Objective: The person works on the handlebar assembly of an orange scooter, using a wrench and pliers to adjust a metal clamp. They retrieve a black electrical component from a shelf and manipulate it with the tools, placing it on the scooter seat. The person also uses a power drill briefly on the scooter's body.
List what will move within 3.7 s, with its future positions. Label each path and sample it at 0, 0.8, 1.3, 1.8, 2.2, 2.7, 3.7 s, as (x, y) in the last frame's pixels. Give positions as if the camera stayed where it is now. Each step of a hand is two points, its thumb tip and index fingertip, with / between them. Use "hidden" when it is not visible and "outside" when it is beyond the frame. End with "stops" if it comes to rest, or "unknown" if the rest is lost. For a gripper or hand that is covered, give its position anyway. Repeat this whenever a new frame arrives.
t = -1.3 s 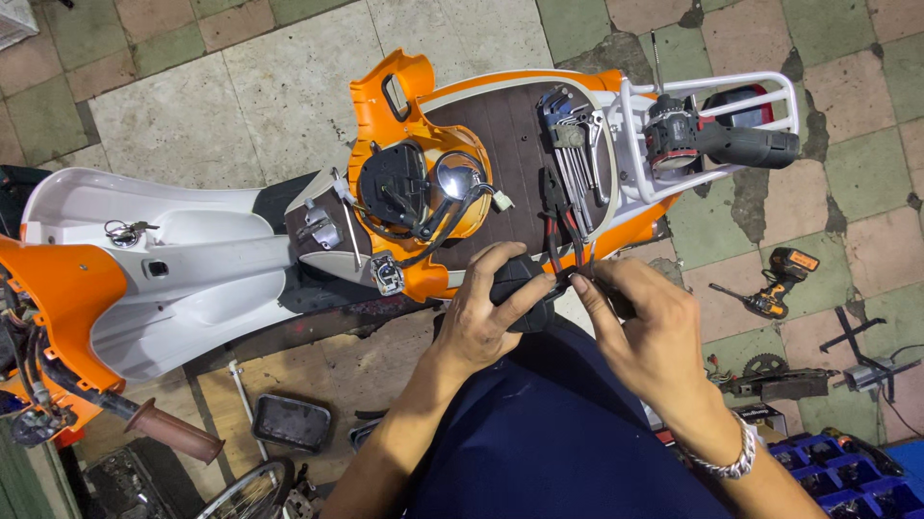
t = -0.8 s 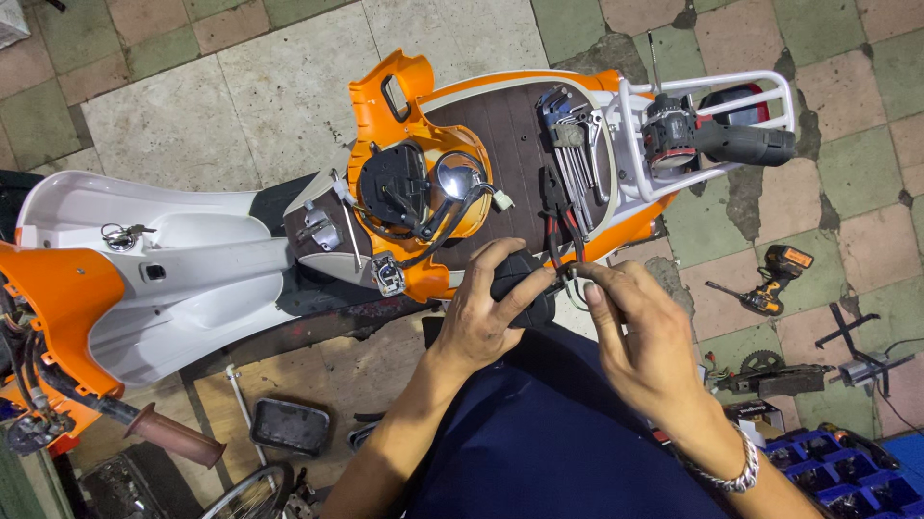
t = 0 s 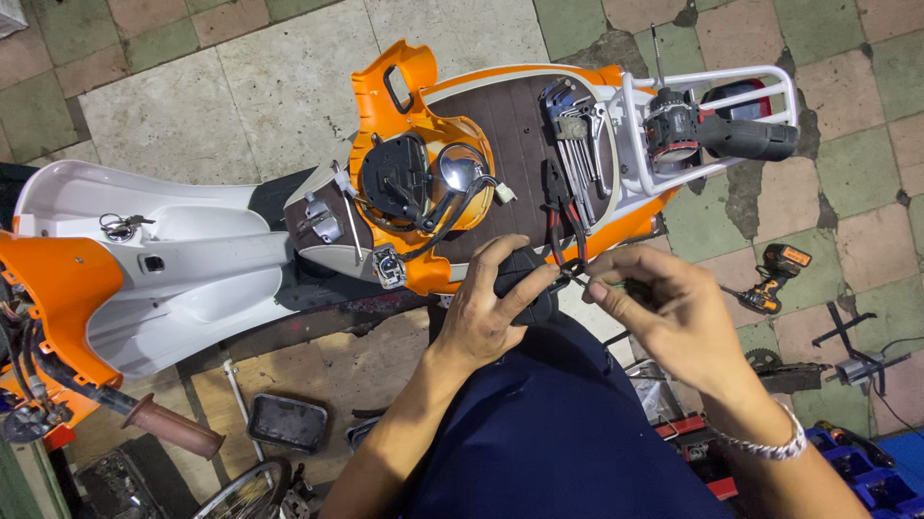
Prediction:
left hand: (532, 308)/(553, 269) (527, 301)/(562, 275) (525, 300)/(561, 270) (520, 296)/(545, 255) (519, 292)/(545, 249) (526, 300)/(568, 256) (536, 308)/(545, 256)
right hand: (596, 292)/(593, 272) (596, 278)/(598, 263) (582, 271)/(583, 253) (603, 236)/(606, 250) (590, 262)/(606, 219) (605, 277)/(580, 217) (570, 274)/(564, 252)

